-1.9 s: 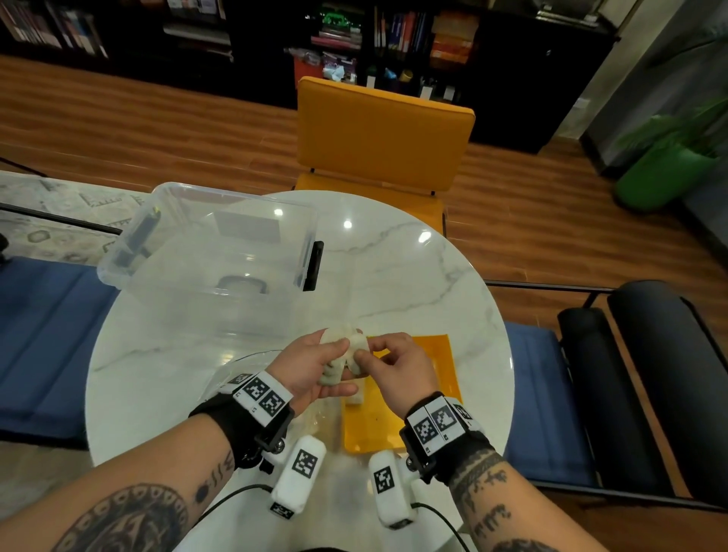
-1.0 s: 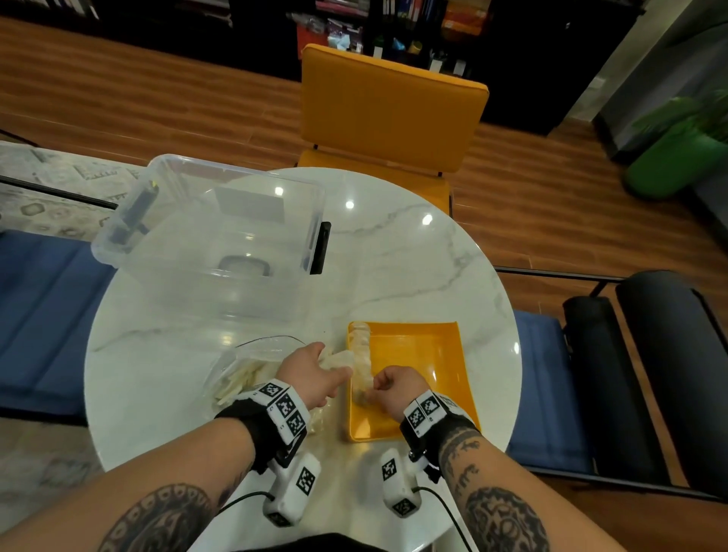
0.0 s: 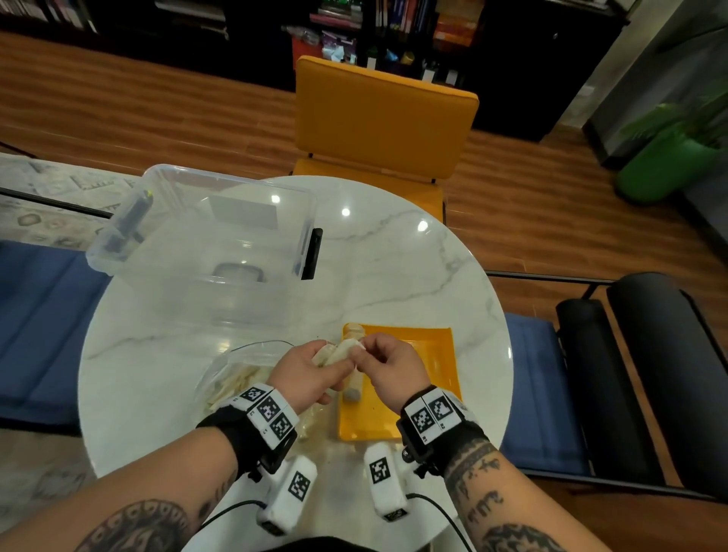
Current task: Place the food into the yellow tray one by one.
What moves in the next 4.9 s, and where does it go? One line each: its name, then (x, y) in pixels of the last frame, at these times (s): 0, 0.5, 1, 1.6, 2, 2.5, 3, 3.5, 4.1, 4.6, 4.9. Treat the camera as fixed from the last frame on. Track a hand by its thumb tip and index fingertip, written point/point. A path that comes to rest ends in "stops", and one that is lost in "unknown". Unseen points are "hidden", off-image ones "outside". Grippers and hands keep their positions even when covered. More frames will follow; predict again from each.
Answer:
pale dumpling: (347, 351) (365, 357) (357, 400) (355, 390) hidden hidden hidden hidden hidden hidden hidden
pale dumpling: hidden hidden hidden hidden (327, 353) (347, 345) (375, 359) (355, 406) (352, 407) hidden hidden
pale dumpling: hidden hidden hidden hidden hidden hidden (314, 353) (324, 381) (325, 384) (322, 365) (356, 357)
left hand: (352, 360)/(345, 357) (344, 358)/(342, 360) (347, 387)/(338, 381) (347, 388)/(336, 379) (330, 373)/(339, 353) (355, 351)/(359, 345) (334, 359)/(335, 359) (337, 395)/(336, 388) (340, 397)/(335, 392) (340, 378)/(338, 357) (367, 376)/(365, 326)
right hand: (353, 348)/(354, 355) (366, 360)/(372, 364) (359, 402)/(366, 400) (351, 400)/(368, 389) (352, 359)/(353, 352) (362, 333)/(366, 344) (376, 356)/(383, 364) (359, 398)/(360, 397) (351, 401)/(365, 392) (359, 372)/(357, 365) (358, 357)/(357, 365)

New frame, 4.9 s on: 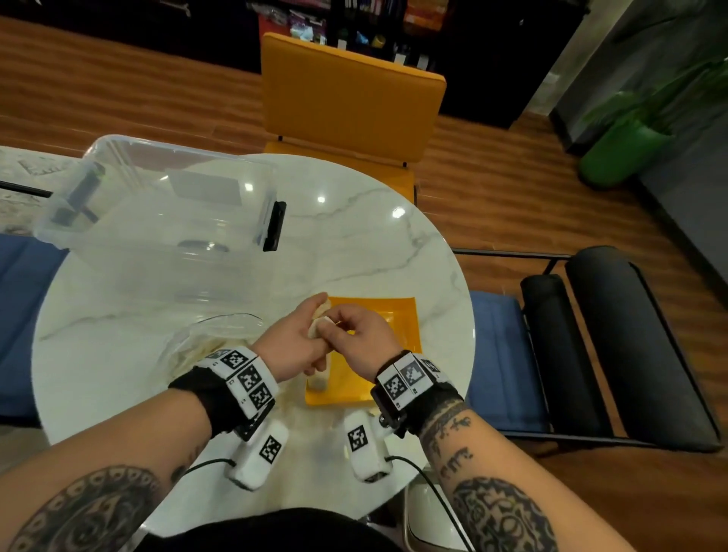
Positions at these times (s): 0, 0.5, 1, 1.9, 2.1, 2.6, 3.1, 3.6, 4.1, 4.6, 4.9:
pale dumpling: (320, 323) (331, 316) (318, 380) (317, 394) stops
pale dumpling: hidden hidden hidden hidden hidden hidden hidden hidden (295, 318) (325, 297) (335, 300)
left hand: (330, 341)/(328, 294) (324, 332)/(321, 331) (313, 376)/(305, 363) (235, 384)/(226, 332) (233, 377)/(243, 347) (229, 387)/(255, 353) (227, 336)/(224, 332) (204, 321)/(219, 318) (289, 331)/(300, 309) (319, 309)/(329, 303) (328, 304)/(327, 306)
right hand: (320, 321)/(319, 329) (335, 321)/(344, 325) (323, 383)/(331, 379) (326, 400)/(335, 403) (326, 398)/(336, 401) (327, 399)/(336, 405) (327, 397)/(336, 403) (329, 398)/(335, 401) (333, 349)/(334, 339) (343, 280)/(343, 295) (350, 277)/(349, 289)

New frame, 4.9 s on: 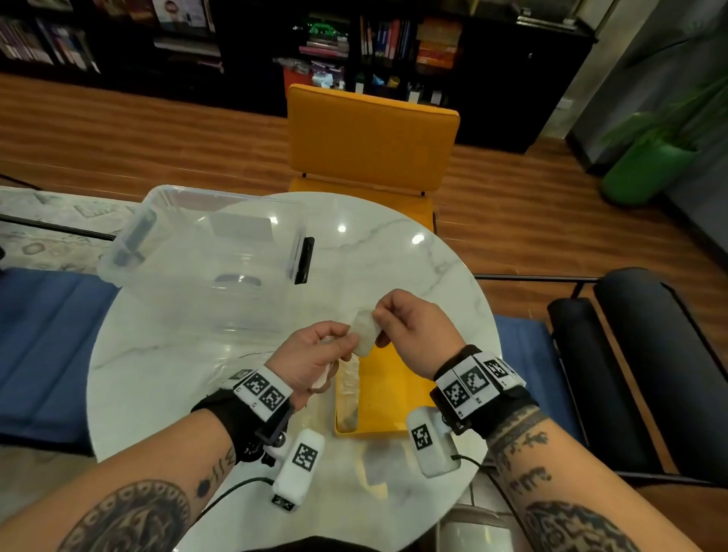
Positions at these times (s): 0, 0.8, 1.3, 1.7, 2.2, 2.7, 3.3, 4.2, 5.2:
pale dumpling: (364, 330) (373, 347) (368, 342) (369, 333) stops
pale dumpling: hidden hidden hidden (321, 360) (356, 345) (370, 347) (376, 347) (370, 346) (369, 345)
pale dumpling: hidden hidden hidden hidden hidden hidden (330, 371) (326, 357) (374, 354)
left hand: (357, 334)/(355, 335) (347, 364)/(333, 349) (346, 368)/(333, 350) (313, 313)/(330, 334) (350, 329)/(348, 336) (377, 358)/(366, 365) (345, 372)/(335, 360) (346, 351)/(337, 351) (379, 364)/(380, 344)
right hand: (377, 308)/(377, 319) (374, 350)/(377, 350) (370, 342)/(377, 341) (356, 340)/(364, 348) (367, 338)/(367, 338) (366, 359)/(369, 346) (372, 352)/(383, 351) (380, 340)/(385, 342) (381, 351)/(380, 355)

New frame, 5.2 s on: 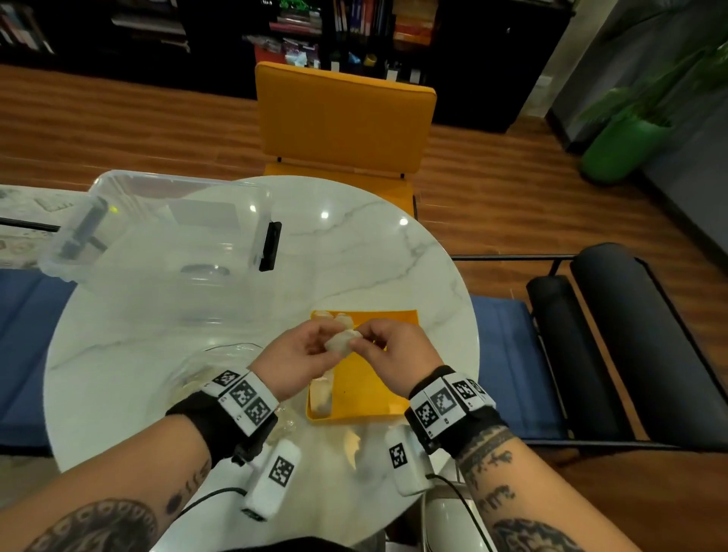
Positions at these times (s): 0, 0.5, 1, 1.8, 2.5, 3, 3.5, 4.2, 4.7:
pale dumpling: (342, 340) (352, 351) (351, 343) (349, 345) stops
pale dumpling: hidden hidden hidden hidden hidden (224, 372) (224, 352) (335, 337) (346, 331)
left hand: (348, 350)/(348, 330) (320, 351)/(321, 344) (315, 361)/(308, 337) (314, 359)/(305, 341) (242, 409)/(239, 365) (234, 374)/(230, 375) (244, 343)/(253, 338) (330, 312)/(326, 349) (332, 326)/(330, 331)
right hand: (350, 337)/(349, 341) (352, 346)/(355, 350) (351, 331)/(356, 328) (350, 338)/(360, 338) (340, 414)/(345, 418) (341, 414)/(345, 417) (340, 416)/(344, 419) (330, 342)/(325, 342) (341, 333)/(327, 331)

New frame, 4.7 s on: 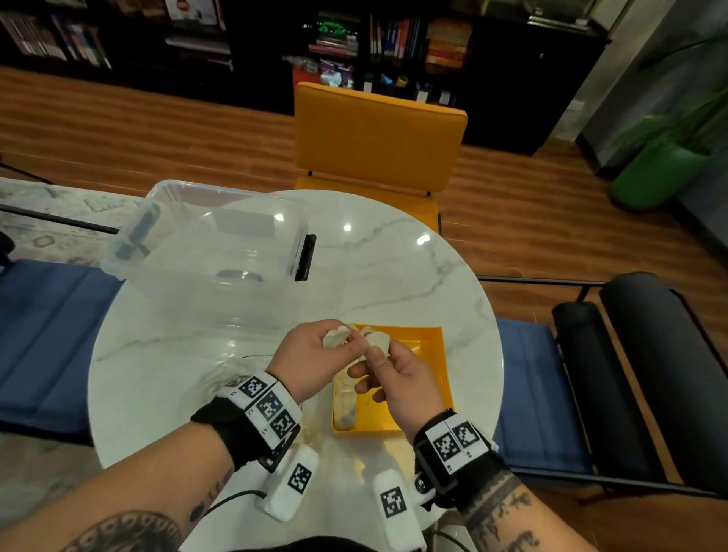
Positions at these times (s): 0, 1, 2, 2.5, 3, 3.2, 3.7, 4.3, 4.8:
pale dumpling: (377, 344) (366, 388) (366, 362) hidden hidden hidden (367, 360) stops
pale dumpling: hidden (334, 366) (327, 376) (347, 352) (370, 344) (369, 345) (370, 373) (366, 371) hidden
pale dumpling: hidden hidden hidden hidden (342, 349) (340, 350) (320, 371) (321, 374) (337, 358)
left hand: (363, 338)/(362, 343) (350, 367)/(350, 371) (343, 378)/(333, 371) (370, 373)/(358, 361) (370, 354)/(366, 354) (366, 352)/(363, 353) (338, 371)/(330, 368) (341, 375)/(331, 371) (363, 372)/(342, 345)
right hand: (371, 346)/(358, 343) (367, 387)/(363, 392) (366, 362)/(378, 358) (343, 353)/(352, 354) (377, 336)/(382, 339) (372, 348)/(375, 346) (374, 370)/(379, 368) (368, 366)/(377, 358) (346, 351)/(345, 342)

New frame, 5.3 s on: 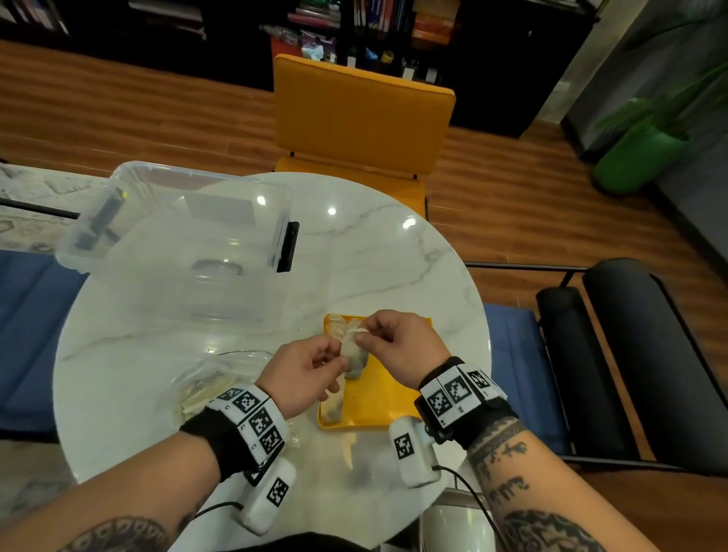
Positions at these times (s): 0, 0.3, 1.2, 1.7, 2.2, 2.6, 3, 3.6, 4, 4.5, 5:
pale dumpling: (354, 346) (357, 349) (354, 376) (353, 379) (353, 379) (353, 379) (353, 379) hidden hidden hidden hidden
pale dumpling: hidden hidden hidden hidden hidden (226, 378) (210, 387) (277, 366) (305, 351) (327, 353) (346, 372)
handful of pale dumplings: hidden hidden hidden hidden hidden (220, 381) (201, 388) (265, 383) (281, 368) (299, 356) (309, 358)
left hand: (345, 360)/(345, 360) (338, 360)/(341, 357) (326, 383)/(318, 372) (228, 363)/(232, 367) (230, 419)/(253, 390) (227, 383)/(229, 385) (201, 365)/(216, 349) (270, 330)/(280, 347) (284, 322)/(298, 332) (323, 350)/(318, 349) (328, 361)/(322, 365)
right hand: (357, 335)/(360, 336) (358, 354)/(364, 356) (355, 371)/(371, 367) (335, 419)/(341, 423) (334, 416)/(343, 426) (335, 417)/(341, 427) (336, 419)/(343, 429) (309, 381)/(315, 389) (314, 348)/(311, 363) (321, 358)/(329, 366) (351, 363)/(348, 355)

